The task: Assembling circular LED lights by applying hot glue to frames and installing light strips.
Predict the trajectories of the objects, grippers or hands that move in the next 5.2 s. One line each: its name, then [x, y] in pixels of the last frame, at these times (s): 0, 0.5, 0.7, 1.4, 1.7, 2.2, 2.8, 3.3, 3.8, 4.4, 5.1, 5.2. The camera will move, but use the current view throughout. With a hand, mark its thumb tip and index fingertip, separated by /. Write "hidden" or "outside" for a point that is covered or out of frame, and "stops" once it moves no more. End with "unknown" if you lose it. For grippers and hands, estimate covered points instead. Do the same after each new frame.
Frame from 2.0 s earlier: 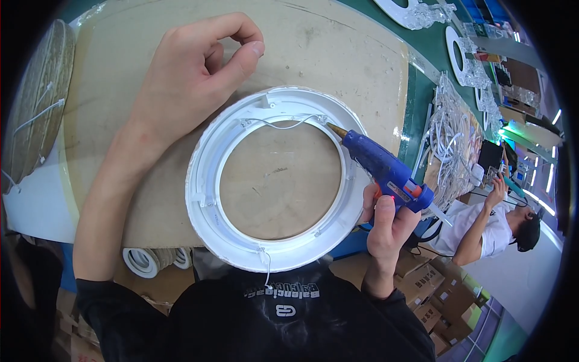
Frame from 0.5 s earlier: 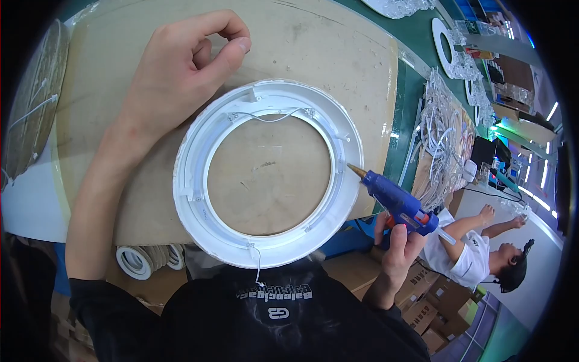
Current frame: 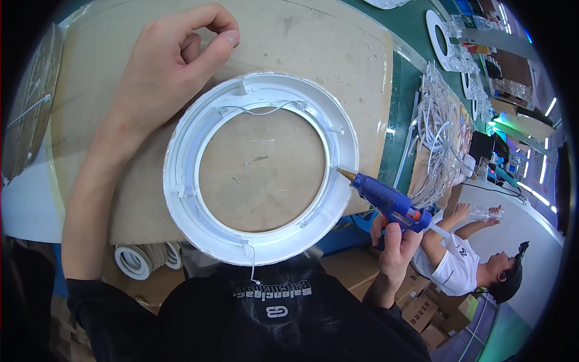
blue hot glue gun: [389, 201] [389, 201] [390, 200] [389, 202] [392, 214] [365, 250] [358, 247] [360, 247] [361, 249] [361, 248] [328, 257] [324, 252]
right hand: [392, 221]/[388, 200] [392, 222]/[388, 202] [392, 220]/[390, 202] [390, 222]/[388, 202] [389, 236]/[398, 199] [367, 271]/[368, 231] [359, 269]/[361, 228] [360, 270]/[362, 229] [360, 273]/[363, 233] [360, 271]/[364, 232] [336, 281]/[325, 235] [332, 277]/[321, 231]

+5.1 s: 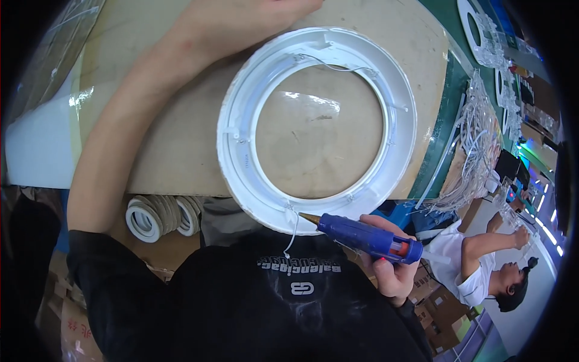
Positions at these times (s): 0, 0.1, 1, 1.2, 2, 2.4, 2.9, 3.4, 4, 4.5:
blue hot glue gun: [365, 238] [362, 232] [355, 230] [356, 228] [351, 234] hidden hidden hidden [368, 229] [367, 225]
left hand: outside outside outside outside [467, 101]/[444, 94] [417, 275]/[436, 254] [423, 274]/[419, 256] [436, 244]/[421, 236] outside outside
right hand: [371, 265]/[365, 216] [367, 260]/[361, 210] [363, 257]/[355, 211] [363, 256]/[356, 212] [361, 259]/[354, 215] [380, 293]/[382, 284] [389, 304]/[393, 293] [392, 251]/[387, 236] [379, 255]/[367, 212] [377, 249]/[368, 206]

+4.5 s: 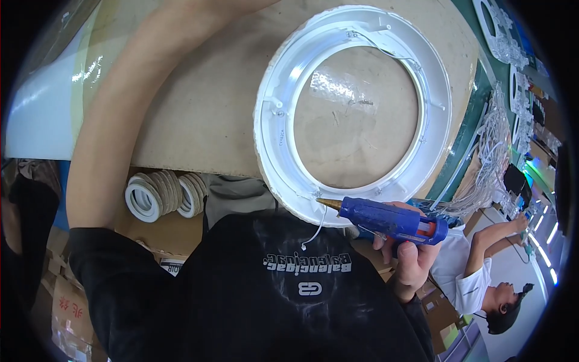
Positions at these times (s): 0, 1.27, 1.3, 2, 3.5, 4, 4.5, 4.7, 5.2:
blue hot glue gun: [389, 220] [393, 215] [392, 215] [412, 205] [384, 163] [386, 161] [430, 142] [435, 123] [429, 100]
right hand: [398, 246]/[390, 200] [403, 244]/[394, 199] [403, 244]/[394, 198] [429, 238]/[403, 183] [400, 202]/[386, 147] [402, 199]/[388, 147] [439, 185]/[422, 133] [448, 159]/[431, 123] [442, 136]/[422, 108]

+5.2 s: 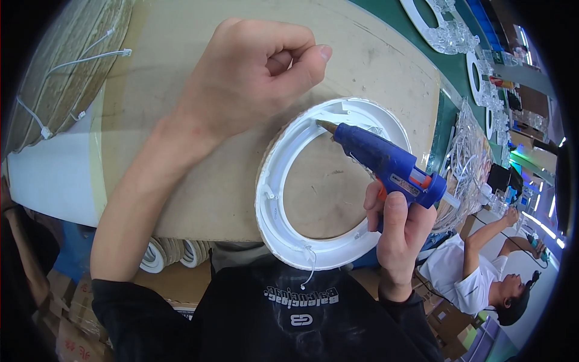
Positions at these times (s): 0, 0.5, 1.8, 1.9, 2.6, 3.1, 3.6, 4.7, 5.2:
blue hot glue gun: [385, 162] [388, 167] [447, 194] [434, 183] [418, 168] [420, 161] [420, 157] [425, 150] [415, 140]
white circular LED light frame: [334, 183] [334, 183] [334, 183] [334, 183] [331, 184] [178, 213] [66, 193] [47, 190] [43, 197]
left hand: [317, 53]/[285, 71] [315, 53]/[281, 72] [296, 21]/[267, 51] [286, 16]/[266, 48] [262, 218]/[239, 154] [136, 263]/[110, 220] [60, 242]/[46, 221] [38, 246]/[41, 238] [204, 210]/[196, 207]
right hand: [396, 192]/[382, 168] [397, 198]/[383, 173] [452, 213]/[422, 196] [443, 204]/[416, 184] [426, 185]/[411, 165] [425, 178]/[410, 157] [426, 173]/[407, 157] [428, 167]/[411, 151] [396, 164]/[413, 158]

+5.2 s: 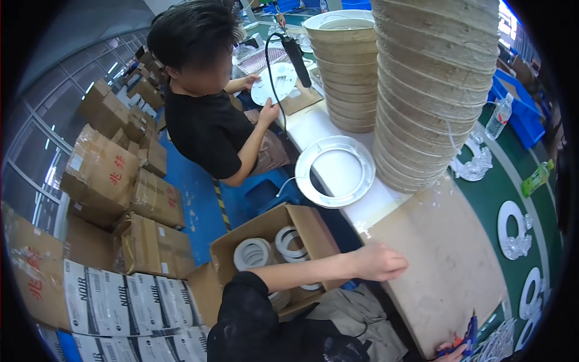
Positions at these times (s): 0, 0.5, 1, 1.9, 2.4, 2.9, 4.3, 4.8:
left hand: [400, 269]/[399, 265] [430, 267]/[429, 263] [430, 262]/[429, 259] [431, 261]/[429, 259] [432, 261]/[430, 259] [432, 264]/[428, 258] [432, 263]/[430, 261] [345, 239]/[346, 231]
right hand: [451, 345]/[462, 347] [450, 343]/[459, 344] [459, 342]/[451, 337] [464, 343]/[446, 343] [467, 341]/[448, 341] outside/[440, 355] [462, 342]/[454, 336] [464, 344]/[459, 332]

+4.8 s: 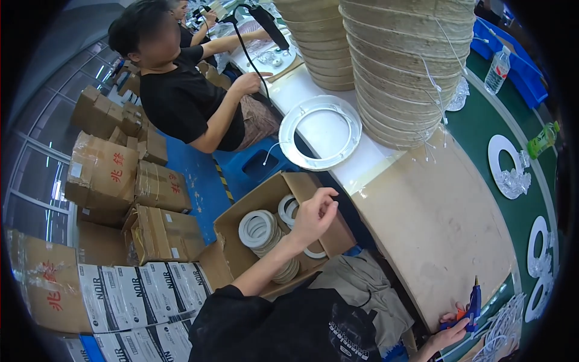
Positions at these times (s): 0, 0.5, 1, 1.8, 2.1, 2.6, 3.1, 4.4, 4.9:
blue hot glue gun: [473, 306] [467, 314] [450, 279] [431, 253] [446, 258] [442, 261] [445, 267] [462, 274] [463, 270]
left hand: [334, 203]/[335, 195] [413, 312]/[417, 309] [421, 330]/[440, 329] [427, 298]/[442, 296] [434, 302]/[448, 300] [432, 309]/[451, 308] [431, 321]/[446, 319] [335, 224]/[335, 212] [305, 191]/[295, 173]
right hand: [471, 318]/[466, 304] [457, 319]/[455, 313] [434, 282]/[442, 275] [418, 272]/[426, 257] [425, 276]/[436, 261] [421, 279]/[430, 262] [423, 283]/[435, 264] [449, 284]/[454, 271] [452, 281]/[452, 271]

